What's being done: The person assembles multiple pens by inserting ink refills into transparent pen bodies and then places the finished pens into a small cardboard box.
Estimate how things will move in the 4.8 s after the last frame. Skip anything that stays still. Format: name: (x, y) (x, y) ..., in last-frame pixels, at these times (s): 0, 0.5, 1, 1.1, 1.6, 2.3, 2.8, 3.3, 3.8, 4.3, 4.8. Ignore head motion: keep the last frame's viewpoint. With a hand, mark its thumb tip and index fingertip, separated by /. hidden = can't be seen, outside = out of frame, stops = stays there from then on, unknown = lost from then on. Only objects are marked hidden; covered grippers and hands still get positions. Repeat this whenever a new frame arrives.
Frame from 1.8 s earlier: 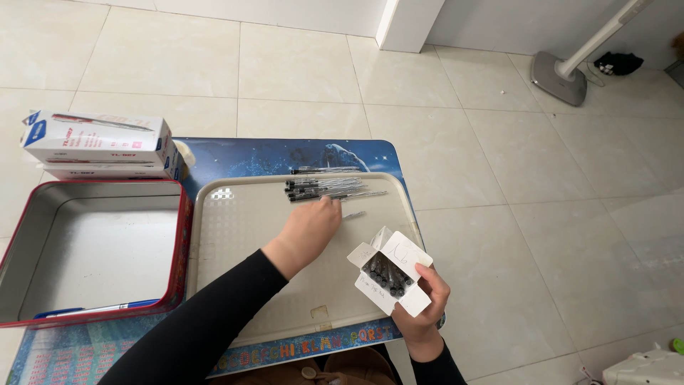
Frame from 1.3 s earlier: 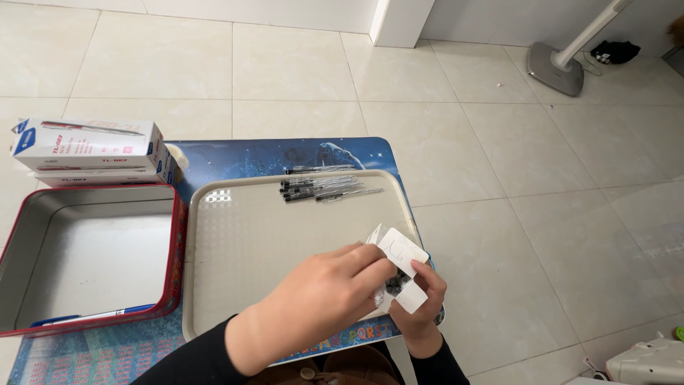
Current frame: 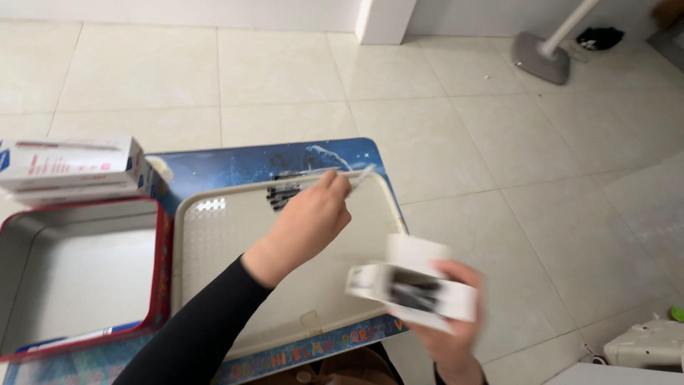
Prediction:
small white cardboard box: (415, 290) (377, 312) (371, 316) (379, 315) (385, 277) (391, 278) (375, 264) (388, 272) (378, 260) (375, 258) (364, 261)
clear pen with black tip: (351, 183) (352, 322) hidden hidden hidden hidden hidden hidden hidden hidden hidden
clear pen with black tip: (302, 197) (302, 197) (309, 193) (311, 192) (327, 192) hidden hidden hidden hidden hidden hidden
clear pen with black tip: hidden hidden hidden hidden hidden (320, 211) (327, 211) (371, 221) hidden hidden hidden
pair of clear pens: hidden hidden hidden hidden hidden (295, 211) (295, 211) (295, 211) (324, 207) (340, 205) (376, 201)
left hand: (335, 207)/(340, 201) (356, 319)/(368, 316) (320, 211)/(319, 198) (301, 203)/(299, 194) (301, 199)/(314, 197) (391, 274)/(387, 254) (296, 207)/(308, 210) (372, 244)/(383, 219) (320, 219)/(314, 208) (326, 197)/(329, 202) (388, 212)/(353, 216)
right hand: (387, 313)/(435, 269) (360, 326)/(386, 290) (374, 331)/(396, 290) (391, 318)/(408, 293) (380, 290)/(411, 266) (361, 289)/(394, 253) (362, 285)/(398, 250) (362, 283)/(393, 249) (363, 281)/(399, 245) (362, 278)/(397, 241) (351, 277)/(379, 237)

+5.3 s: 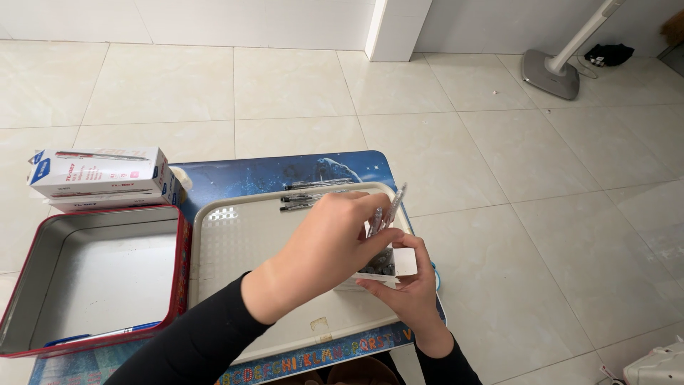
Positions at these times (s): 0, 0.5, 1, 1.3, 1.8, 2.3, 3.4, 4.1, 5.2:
pair of clear pens: (385, 215) (398, 240) (409, 260) hidden hidden hidden hidden hidden hidden
clear pen with black tip: (297, 207) (297, 207) (297, 207) (297, 207) (297, 207) (316, 201) (386, 243) hidden hidden
clear pen with black tip: (311, 198) (311, 198) (311, 198) (311, 198) (311, 198) (311, 198) hidden (326, 207) hidden
left hand: (393, 231)/(373, 235) (407, 235)/(390, 230) (365, 206)/(363, 206) (362, 238)/(358, 231) (383, 269)/(378, 256) (299, 207)/(291, 200) (381, 215)/(398, 198) (296, 220)/(303, 219) (363, 216)/(372, 213)
right hand: (359, 281)/(390, 242) (359, 275)/(384, 236) (366, 287)/(394, 236) (358, 296)/(382, 242) (355, 294)/(377, 240) (374, 292)/(398, 241) (372, 287)/(395, 238) stops

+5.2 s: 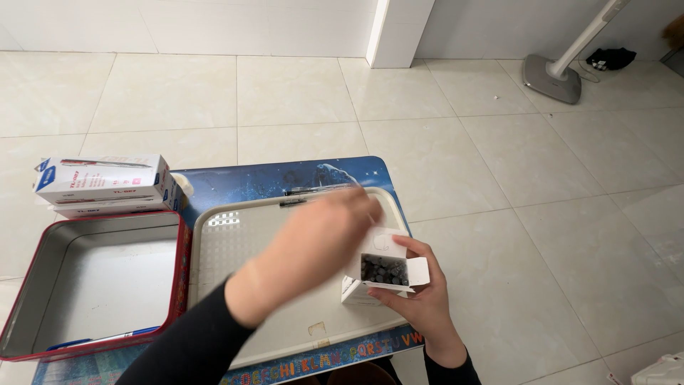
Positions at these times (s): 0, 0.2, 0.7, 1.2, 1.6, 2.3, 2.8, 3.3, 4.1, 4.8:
small white cardboard box: (382, 273) (390, 267) (390, 265) (390, 265) (390, 265) (393, 274) (393, 264) (390, 263) (401, 280) (399, 268)
clear pen with black tip: (305, 201) (305, 201) (322, 199) (322, 200) (322, 214) (426, 229) hidden hidden hidden hidden
clear pen with black tip: (317, 191) (317, 191) (317, 191) (317, 191) (317, 191) (317, 191) (317, 191) (322, 183) (408, 247) hidden
left hand: (358, 220)/(367, 218) (313, 203)/(306, 198) (284, 219)/(297, 212) (283, 216)/(295, 213) (289, 217)/(299, 215) (426, 241)/(398, 244) (308, 188)/(300, 184) (300, 185)/(300, 184) (409, 264)/(390, 260) (385, 275)/(383, 258)
right hand: (371, 291)/(396, 241) (380, 287)/(405, 238) (379, 285)/(404, 238) (380, 286)/(404, 237) (380, 285)/(405, 236) (379, 284)/(408, 248) (382, 285)/(410, 230) (380, 284)/(408, 230) (378, 298)/(407, 242) (379, 292)/(407, 237)

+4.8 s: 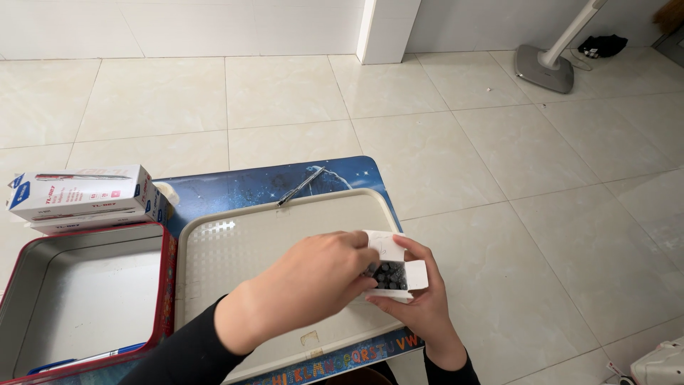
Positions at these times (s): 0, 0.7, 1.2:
small white cardboard box: (389, 274) (368, 274) (360, 272)
left hand: (373, 284)/(371, 266) (341, 211)/(342, 205) (290, 199)/(289, 199)
right hand: (369, 300)/(396, 241) (367, 297)/(391, 240) (359, 298)/(376, 243)

